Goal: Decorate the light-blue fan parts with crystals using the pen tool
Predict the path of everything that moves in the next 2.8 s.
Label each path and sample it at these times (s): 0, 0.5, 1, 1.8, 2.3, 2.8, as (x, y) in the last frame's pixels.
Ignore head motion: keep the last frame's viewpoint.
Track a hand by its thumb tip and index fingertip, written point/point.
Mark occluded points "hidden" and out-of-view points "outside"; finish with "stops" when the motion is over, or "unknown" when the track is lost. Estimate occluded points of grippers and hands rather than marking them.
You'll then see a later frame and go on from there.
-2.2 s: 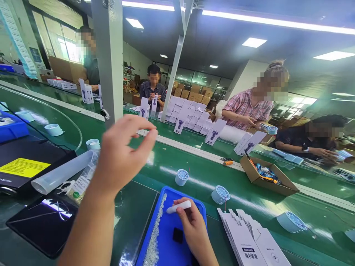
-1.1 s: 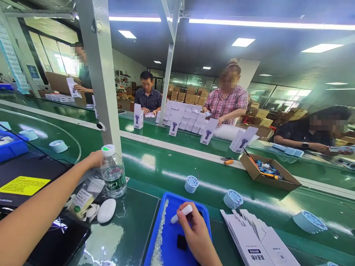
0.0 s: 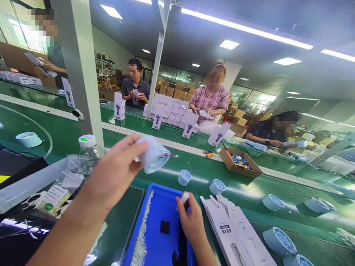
white pen tool: (184, 198) (185, 199) (175, 201) (194, 195) (188, 194) (183, 193)
light-blue fan part: (153, 154) (177, 166) (171, 167) (179, 173) (182, 182) (180, 168)
left hand: (147, 140)/(149, 144) (182, 160)/(175, 164) (176, 160)/(172, 165) (185, 165)/(177, 168) (183, 165)/(175, 179) (184, 166)/(176, 165)
right hand: (180, 198)/(182, 207) (184, 198)/(179, 199) (172, 203)/(171, 209) (193, 193)/(192, 191) unknown

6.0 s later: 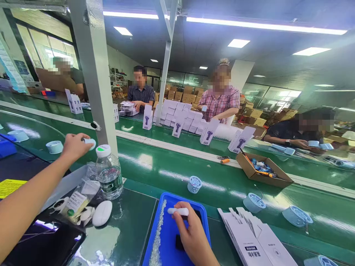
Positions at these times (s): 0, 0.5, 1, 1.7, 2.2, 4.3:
white pen tool: (179, 211) (179, 211) (205, 217) (205, 219) (204, 218) hidden
light-blue fan part: hidden hidden hidden (143, 189) (148, 191) (189, 181)
right hand: (177, 212)/(174, 213) (176, 211)/(174, 212) (201, 211)/(204, 221) stops

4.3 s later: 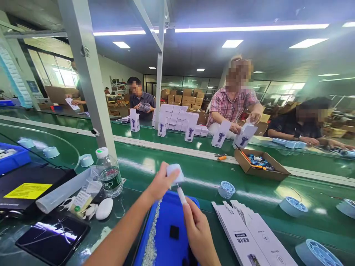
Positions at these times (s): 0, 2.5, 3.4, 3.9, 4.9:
white pen tool: hidden (174, 208) (177, 207) (179, 206) (194, 213)
light-blue fan part: (86, 160) (65, 178) (158, 154) (162, 156) (166, 158)
left hand: (180, 171)/(171, 170) (55, 177)/(59, 168) (153, 145)/(148, 152) (158, 147)/(155, 152) (163, 149)/(158, 154)

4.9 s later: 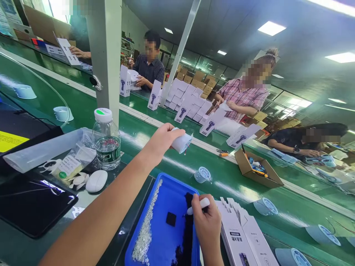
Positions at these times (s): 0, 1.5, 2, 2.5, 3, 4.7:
white pen tool: (199, 206) hidden (196, 188) (177, 198) (181, 204) (222, 232)
light-blue fan part: (181, 141) (229, 173) (202, 159) (185, 169) (185, 170) (205, 174)
left hand: (185, 130)/(175, 134) (207, 153)/(193, 165) (200, 160)/(188, 153) (185, 165)/(185, 160) (183, 175)/(185, 160) (185, 155)/(185, 155)

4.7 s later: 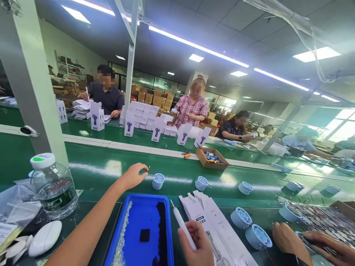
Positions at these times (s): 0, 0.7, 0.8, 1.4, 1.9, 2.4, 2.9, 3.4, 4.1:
white pen tool: (184, 227) (157, 209) (152, 216) (160, 223) (167, 228) (136, 224) (137, 223) (158, 218) (164, 202)
left hand: (147, 173)/(148, 172) (138, 168)/(138, 169) (137, 169)/(138, 170) (134, 186)/(135, 183) (143, 189)/(144, 186) (115, 174)/(111, 172) (109, 177)/(104, 172) (102, 179)/(96, 170) (143, 164)/(143, 169)
right hand: (180, 226)/(183, 225) (154, 209)/(153, 215) (151, 213)/(151, 218) unknown

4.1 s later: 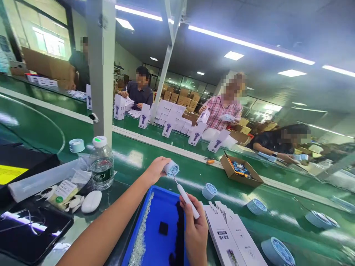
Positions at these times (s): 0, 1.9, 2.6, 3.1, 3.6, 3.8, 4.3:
white pen tool: (187, 200) (185, 199) (164, 212) (169, 206) (189, 209) (188, 208) (184, 213)
light-blue fan part: (171, 168) (182, 175) (179, 181) stops
left hand: (170, 159)/(169, 163) (185, 169)/(176, 169) (145, 159)/(142, 150) (139, 161)/(136, 153) (136, 163)/(131, 154) (137, 162)/(132, 154) (135, 164)/(127, 154)
right hand: (189, 203)/(187, 197) (186, 205)/(183, 198) (166, 209)/(164, 210) (168, 207)/(167, 209) (189, 204)/(188, 210) (187, 204)/(187, 210) (181, 210)/(179, 210)

